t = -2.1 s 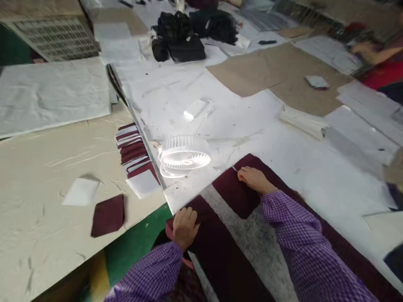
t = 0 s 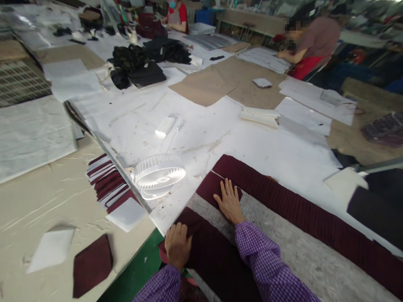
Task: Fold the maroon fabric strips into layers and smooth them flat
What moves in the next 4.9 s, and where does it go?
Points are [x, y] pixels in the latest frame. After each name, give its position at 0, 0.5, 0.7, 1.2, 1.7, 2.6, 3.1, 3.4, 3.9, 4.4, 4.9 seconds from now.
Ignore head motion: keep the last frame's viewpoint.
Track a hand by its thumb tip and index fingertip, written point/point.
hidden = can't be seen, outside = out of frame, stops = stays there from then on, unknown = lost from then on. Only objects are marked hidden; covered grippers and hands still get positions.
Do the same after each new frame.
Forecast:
thick stack of maroon fabric pieces: [175, 239] [174, 239] [173, 246] outside hidden hidden hidden hidden hidden hidden hidden
left hand: [187, 230]/[186, 227] [188, 232]/[188, 230] [187, 236]/[185, 237] unknown
right hand: [215, 194]/[222, 182] [205, 192]/[211, 181] [218, 204]/[215, 193] outside unknown

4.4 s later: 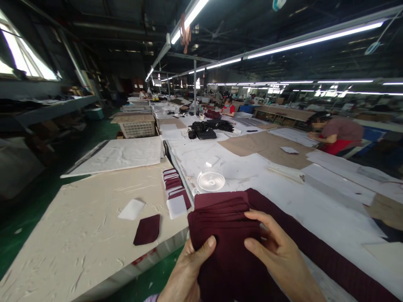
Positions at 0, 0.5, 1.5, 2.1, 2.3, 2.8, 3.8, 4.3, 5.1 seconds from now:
thick stack of maroon fabric pieces: [228, 252] [227, 246] [226, 246] [224, 241] [224, 240] [226, 241] [225, 238] [229, 246] [229, 243]
left hand: [216, 234]/[210, 215] [218, 235]/[213, 216] [223, 234]/[226, 223] [216, 230]/[218, 217] [217, 230]/[215, 215] [217, 228]/[217, 217] [217, 229]/[217, 218] [225, 238]/[228, 227] [225, 233]/[229, 230]
right hand: [245, 235]/[242, 216] [241, 229]/[237, 216] [237, 231]/[238, 218] [242, 233]/[236, 226] [241, 233]/[232, 218] [241, 230]/[234, 218] [240, 230]/[234, 225] [238, 228]/[237, 220] [240, 228]/[242, 235]

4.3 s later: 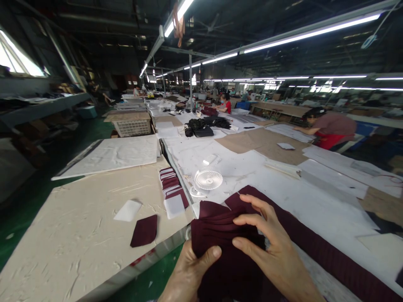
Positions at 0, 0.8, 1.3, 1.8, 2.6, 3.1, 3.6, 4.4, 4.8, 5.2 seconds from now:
thick stack of maroon fabric pieces: [227, 253] [227, 250] [220, 243] [221, 243] [227, 245] [231, 243] [221, 245] [220, 244] stops
left hand: [223, 245]/[226, 232] [222, 239]/[227, 234] [210, 231]/[210, 219] [212, 231]/[208, 214] [192, 219]/[215, 211] [184, 217]/[200, 208] [186, 218]/[203, 210] [186, 219]/[206, 210] [197, 241]/[202, 221] [210, 237]/[210, 222]
right hand: [236, 233]/[235, 225] [239, 233]/[241, 240] [238, 241]/[239, 222] [237, 236]/[229, 225] [242, 236]/[233, 225] [252, 234]/[246, 221] [234, 235]/[227, 235] [233, 232]/[225, 217] [233, 231]/[224, 218] [236, 233]/[234, 219]

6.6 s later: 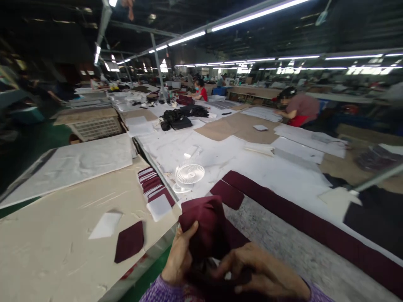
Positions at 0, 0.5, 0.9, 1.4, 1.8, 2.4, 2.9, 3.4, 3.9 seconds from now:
thick stack of maroon fabric pieces: [201, 225] [195, 215] stops
thin stack of maroon fabric pieces: [220, 277] [236, 219] [241, 202] [239, 199] [238, 199] stops
left hand: [198, 219]/[200, 215] [203, 203]/[200, 205] [200, 209]/[201, 207] stops

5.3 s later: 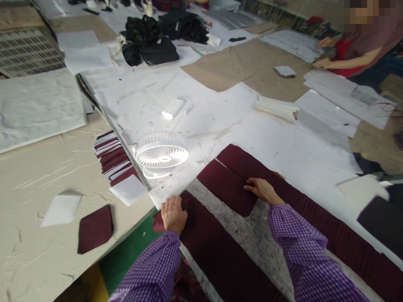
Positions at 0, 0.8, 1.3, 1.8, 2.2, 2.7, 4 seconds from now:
right hand: [244, 185]/[247, 184] [231, 179]/[225, 174] [231, 179]/[228, 175] [238, 183]/[240, 175] [249, 188]/[250, 188] [249, 189]/[250, 191] [248, 189]/[250, 187]

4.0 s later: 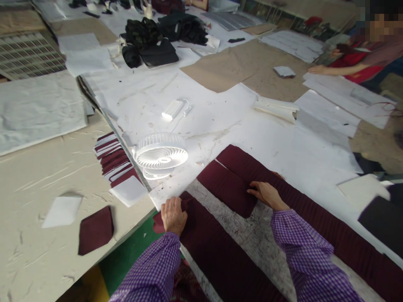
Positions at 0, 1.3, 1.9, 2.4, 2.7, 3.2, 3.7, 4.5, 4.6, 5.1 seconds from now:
right hand: [248, 189]/[249, 188] [252, 194]/[254, 188] [251, 194]/[252, 187] [251, 194]/[250, 184] [250, 193]/[250, 185] [252, 194]/[254, 187] [253, 192]/[252, 192] [250, 193]/[255, 192] [248, 195]/[253, 196] [248, 197]/[255, 196]

